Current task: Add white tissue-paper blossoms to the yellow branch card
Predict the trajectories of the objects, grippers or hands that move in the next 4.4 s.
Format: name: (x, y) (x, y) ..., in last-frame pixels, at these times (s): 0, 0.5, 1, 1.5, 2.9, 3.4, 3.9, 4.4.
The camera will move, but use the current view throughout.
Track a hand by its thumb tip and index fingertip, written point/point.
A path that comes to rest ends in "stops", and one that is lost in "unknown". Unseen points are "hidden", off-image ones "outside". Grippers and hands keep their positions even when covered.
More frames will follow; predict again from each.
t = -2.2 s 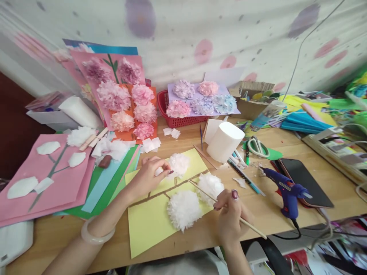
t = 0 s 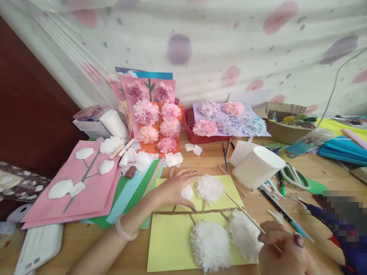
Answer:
thin wooden stick: hidden hidden (273, 244) (256, 228) (240, 216) (253, 234) (237, 200) (257, 222)
small white tissue square: hidden hidden (132, 151) (201, 196) (215, 192) hidden hidden hidden
left hand: (194, 201)/(198, 177) (138, 155)/(140, 153) (138, 149)/(139, 149) (205, 198)/(201, 200) (200, 206)/(200, 175) stops

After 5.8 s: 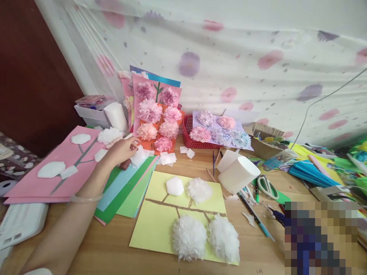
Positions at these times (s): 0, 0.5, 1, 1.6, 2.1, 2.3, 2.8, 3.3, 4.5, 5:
thin wooden stick: hidden hidden outside (233, 226) (237, 223) (234, 224) (238, 224) (225, 220) (239, 233) (248, 244)
small white tissue square: hidden (155, 152) (174, 174) (192, 193) (196, 189) (195, 191) (201, 190) (207, 193) hidden hidden
left hand: (136, 150)/(140, 143) (152, 154)/(156, 148) (172, 175)/(171, 175) (190, 194)/(190, 194) (195, 196)/(195, 189) (192, 196)/(192, 189) (201, 193)/(201, 187) (196, 194)/(196, 178) (186, 208)/(190, 177) (138, 148)/(137, 144)

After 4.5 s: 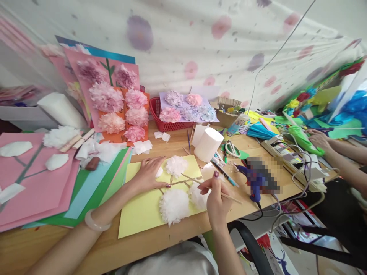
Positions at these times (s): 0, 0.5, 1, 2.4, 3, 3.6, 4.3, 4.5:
thin wooden stick: (211, 189) (219, 194) (216, 197) (222, 199) (213, 210) (197, 190) (186, 187) (181, 186)
small white tissue square: hidden hidden hidden (109, 144) (168, 177) (173, 169) (172, 169) (170, 169)
left hand: (169, 186)/(168, 158) (102, 142)/(101, 138) (110, 150)/(109, 147) (110, 141)/(105, 140) (167, 180)/(166, 174) (173, 168)/(174, 163) (173, 187)/(172, 150) (172, 185)/(172, 151)
right hand: (216, 173)/(201, 188) (226, 181)/(215, 195) (221, 183)/(210, 197) (225, 184)/(213, 197) (227, 199)/(202, 210) (201, 181)/(188, 188) (187, 177)/(180, 185) (182, 174)/(175, 184)

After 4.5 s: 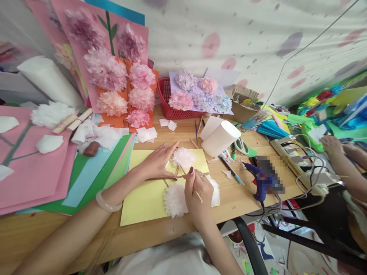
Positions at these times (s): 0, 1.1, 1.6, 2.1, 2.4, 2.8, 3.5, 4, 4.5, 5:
thin wooden stick: (191, 184) (198, 183) (207, 193) (222, 191) (224, 190) (224, 192) (223, 194) (226, 196) (222, 193) (211, 186)
small white tissue square: hidden hidden hidden hidden hidden (117, 132) (146, 138) (181, 155) (188, 166) (183, 166)
left hand: (178, 179)/(180, 142) (179, 180)/(181, 145) (178, 179)/(181, 145) (179, 180)/(182, 148) (131, 133)/(134, 129) (119, 125)/(116, 132) (146, 138)/(146, 139) (180, 151)/(182, 151) (184, 169)/(187, 171) (181, 169)/(183, 163)
right hand: (193, 171)/(183, 180) (201, 173)/(188, 178) (215, 182)/(197, 188) (229, 179)/(210, 187) (232, 179)/(214, 186) (234, 184)/(216, 191) (231, 185)/(214, 191) (237, 188)/(216, 195) (230, 183)/(212, 190) (216, 176)/(203, 184)

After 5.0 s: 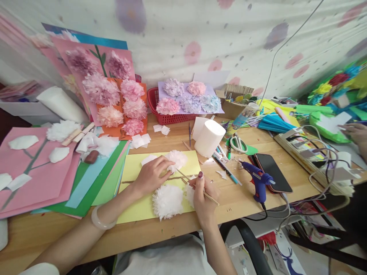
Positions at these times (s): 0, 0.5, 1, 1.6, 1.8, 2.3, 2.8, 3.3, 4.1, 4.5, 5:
thin wooden stick: (197, 186) (190, 182) (190, 183) (206, 197) (204, 200) (215, 198) (202, 185) (201, 184) (196, 184) (201, 188) (198, 181)
left hand: (170, 170)/(173, 165) (172, 176)/(167, 146) (172, 176)/(168, 146) (171, 175)/(168, 148) (173, 172)/(174, 157) (180, 183)/(176, 189) (174, 177)/(169, 186) (177, 180)/(171, 186) (179, 185)/(170, 188) (179, 183)/(172, 187) (174, 172)/(170, 176)
right hand: (200, 175)/(190, 184) (190, 171)/(183, 180) (190, 172)/(182, 180) (211, 186)/(196, 192) (212, 186)/(195, 198) (216, 182)/(202, 193) (288, 191)/(318, 190) (260, 185)/(295, 187) (260, 186)/(289, 189) stops

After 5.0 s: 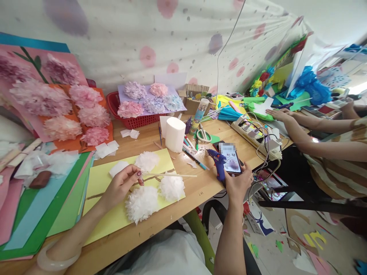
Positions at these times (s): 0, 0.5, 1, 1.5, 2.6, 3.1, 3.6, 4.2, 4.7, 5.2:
thin wooden stick: (168, 175) (166, 184) (165, 184) (165, 185) (161, 192) (160, 191) (160, 193) (188, 203) (260, 185) (277, 207)
left hand: (142, 172)/(140, 177) (141, 171)/(138, 177) (141, 171)/(139, 178) (141, 173)/(139, 179) (141, 172)/(138, 178) (140, 172)/(138, 179) (141, 172)/(138, 180) (151, 177)/(146, 191) (97, 180)/(89, 202) (103, 181)/(98, 179)

